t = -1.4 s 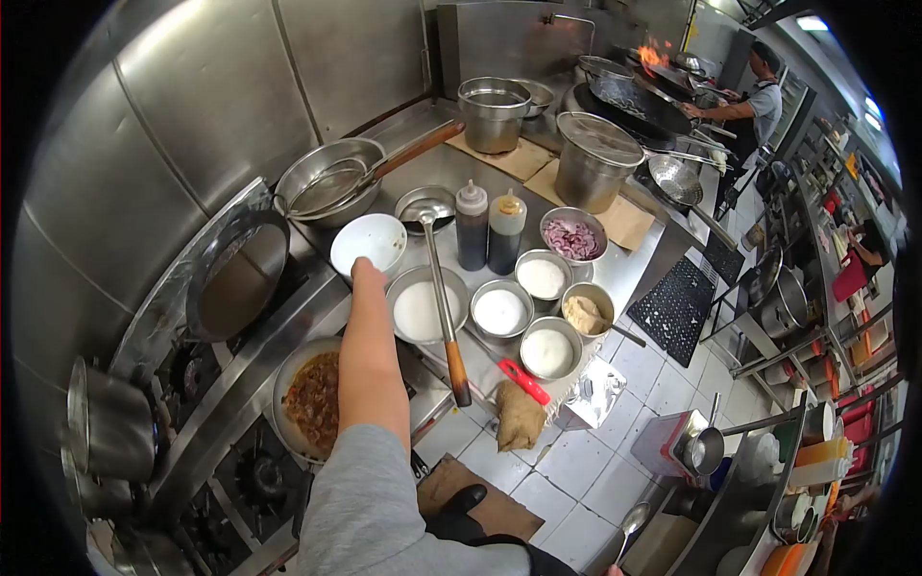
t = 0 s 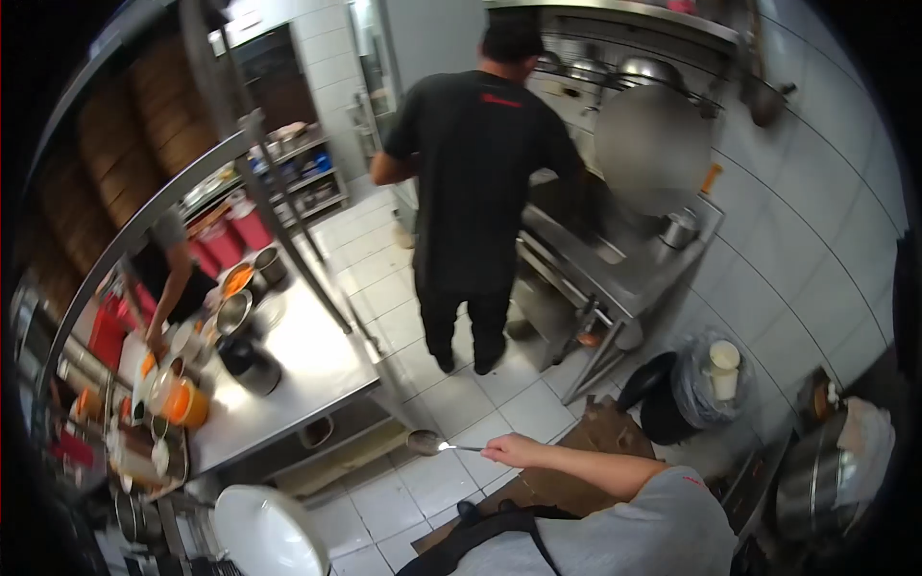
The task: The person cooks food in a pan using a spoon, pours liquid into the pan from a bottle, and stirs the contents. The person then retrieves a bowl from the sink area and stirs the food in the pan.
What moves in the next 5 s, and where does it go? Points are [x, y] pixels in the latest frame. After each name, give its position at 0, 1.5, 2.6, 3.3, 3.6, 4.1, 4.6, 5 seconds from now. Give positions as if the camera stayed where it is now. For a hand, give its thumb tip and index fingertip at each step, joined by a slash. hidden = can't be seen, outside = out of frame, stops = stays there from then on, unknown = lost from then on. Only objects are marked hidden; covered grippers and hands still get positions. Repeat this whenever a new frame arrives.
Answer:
white bowl: hidden [636, 174] [572, 131] [564, 127] [564, 130] [570, 132] [568, 203] [515, 439]
long metal spoon: hidden [727, 222] [741, 280] [732, 265] [731, 266] [724, 245] [635, 209] [520, 274]

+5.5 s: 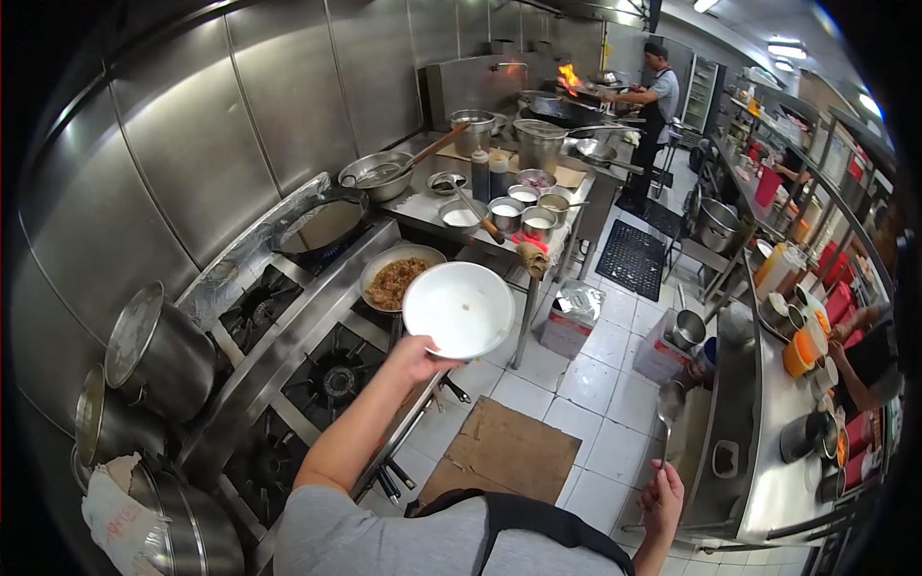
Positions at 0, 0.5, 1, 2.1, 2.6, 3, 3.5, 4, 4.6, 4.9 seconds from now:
white bowl: [458, 310] [372, 274] [368, 267] [368, 257] [368, 249] [366, 245] [368, 238] [515, 201] [769, 330] [788, 368]
long metal spoon: [667, 433] [618, 306] [582, 275] [574, 267] [572, 268] [554, 277] [541, 278] [625, 319] [706, 418] [705, 443]
left hand: [437, 347]/[446, 326] [360, 286]/[355, 287] [355, 275]/[337, 273] [355, 269]/[337, 257] [353, 259]/[335, 250] [357, 257]/[353, 255] [357, 258]/[365, 258] [492, 214]/[498, 212] [753, 333]/[754, 337] [773, 369]/[772, 372]
right hand: [664, 471]/[656, 465] [632, 334]/[623, 334] [599, 296]/[590, 298] [589, 286]/[582, 288] [586, 290]/[578, 291] [568, 294]/[560, 296] [555, 297]/[547, 300] [632, 341]/[623, 342] [703, 433]/[698, 434] [700, 457]/[696, 459]

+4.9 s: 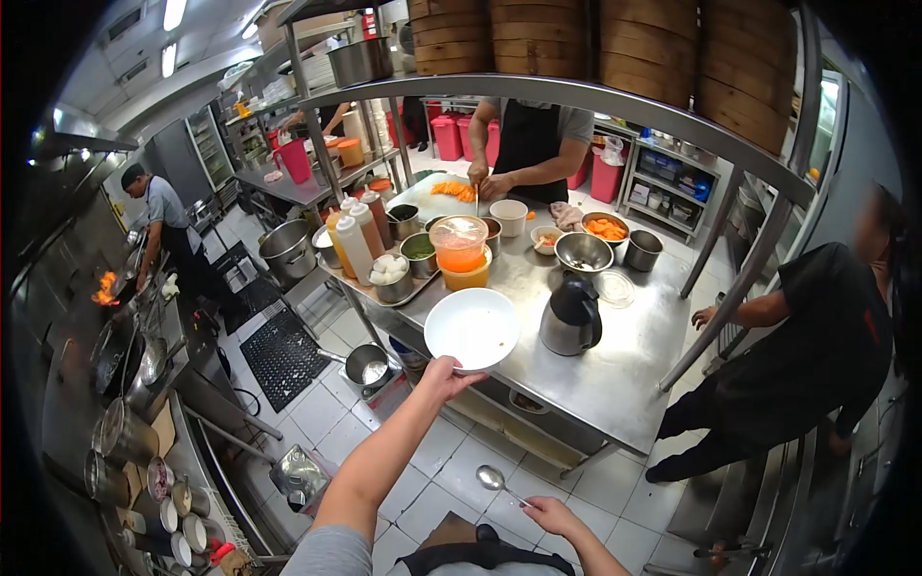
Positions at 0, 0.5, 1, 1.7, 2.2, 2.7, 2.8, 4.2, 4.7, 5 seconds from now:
white bowl: [471, 330] [602, 466] [813, 542] hidden [849, 506] [618, 455] [544, 404] [476, 368] [476, 368] hidden
long metal spoon: [509, 491] [558, 566] outside outside outside [671, 562] [656, 554] outside outside outside
left hand: [460, 366]/[463, 353] [539, 477]/[556, 465] [786, 539]/[783, 532] [844, 498]/[856, 480] [824, 502]/[837, 479] [590, 484]/[582, 454] [529, 432]/[513, 416] outside outside outside
right hand: [523, 510]/[522, 505] outside outside outside outside outside/[676, 573] [666, 574]/[662, 565] outside outside outside

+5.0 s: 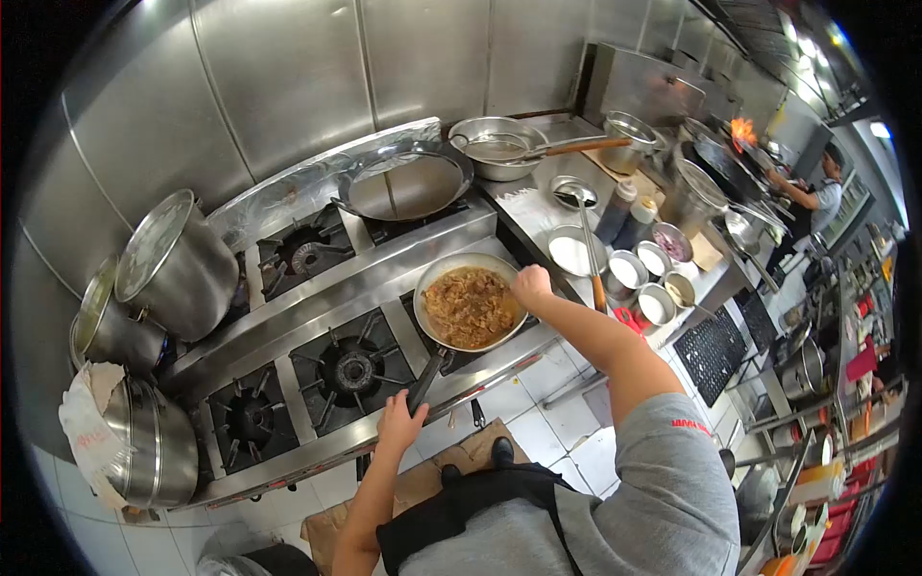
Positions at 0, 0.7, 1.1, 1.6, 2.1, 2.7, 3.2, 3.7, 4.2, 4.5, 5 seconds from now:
long metal spoon: [503, 292] [476, 314] [486, 305] [487, 276] [471, 302] [465, 294] [506, 306] [519, 322] [508, 305] [456, 309] [458, 285]
right hand: [523, 290]/[525, 289] [485, 309]/[485, 310] [509, 301]/[505, 304] [509, 279]/[509, 280] [486, 308]/[483, 299] [474, 307]/[473, 303] [520, 305]/[520, 306] [536, 327]/[537, 328] [523, 305]/[525, 306] [477, 317]/[473, 314] [482, 290]/[481, 291]

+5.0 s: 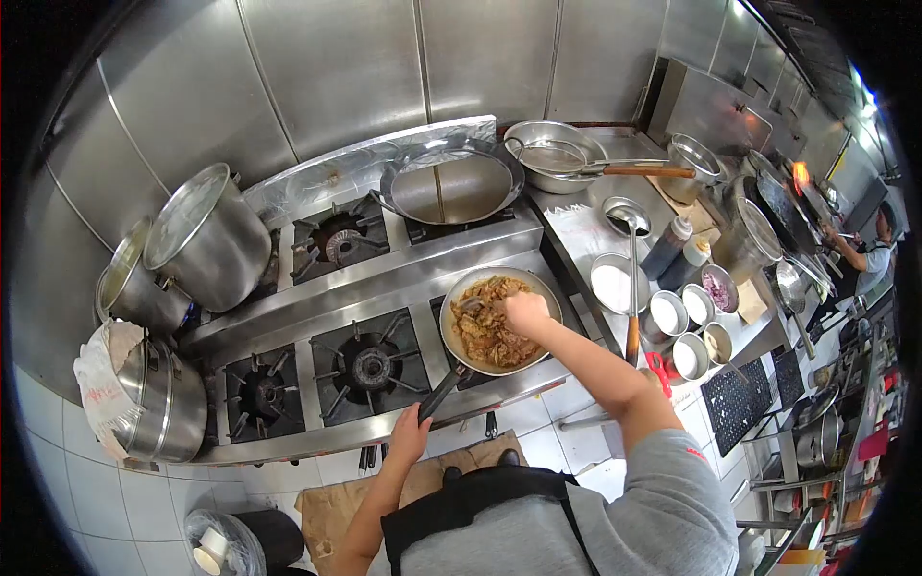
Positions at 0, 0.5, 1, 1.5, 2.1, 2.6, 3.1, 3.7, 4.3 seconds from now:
long metal spoon: [487, 305] [509, 295] [539, 318] [525, 338] [525, 342] [496, 337] [487, 319] [528, 337] [535, 349]
right hand: [511, 316]/[510, 315] [522, 308]/[520, 306] [550, 320]/[552, 319] [540, 349]/[541, 350] [540, 347]/[540, 349] [513, 345]/[514, 344] [507, 331]/[508, 332] [539, 344]/[541, 344] [562, 353]/[562, 353]

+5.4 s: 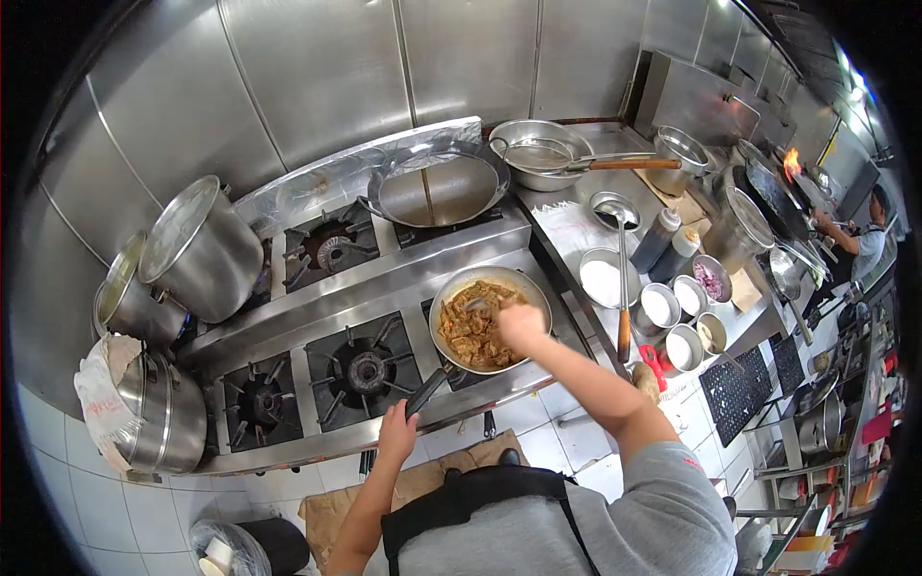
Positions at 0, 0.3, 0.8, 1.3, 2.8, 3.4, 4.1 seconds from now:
long metal spoon: [488, 311] [481, 341] [511, 342] [538, 348] [488, 354] [530, 310] [539, 338]
left hand: [416, 416]/[403, 401] [416, 417]/[403, 401] [416, 418]/[404, 402] [416, 417]/[404, 402] [391, 411]/[378, 394] [374, 502]/[369, 490] [379, 505]/[372, 492]
right hand: [505, 328]/[508, 325] [497, 347]/[499, 345] [532, 347]/[530, 347] [558, 347]/[558, 347] [507, 365]/[507, 363] [547, 322]/[549, 323] [560, 345]/[547, 343]

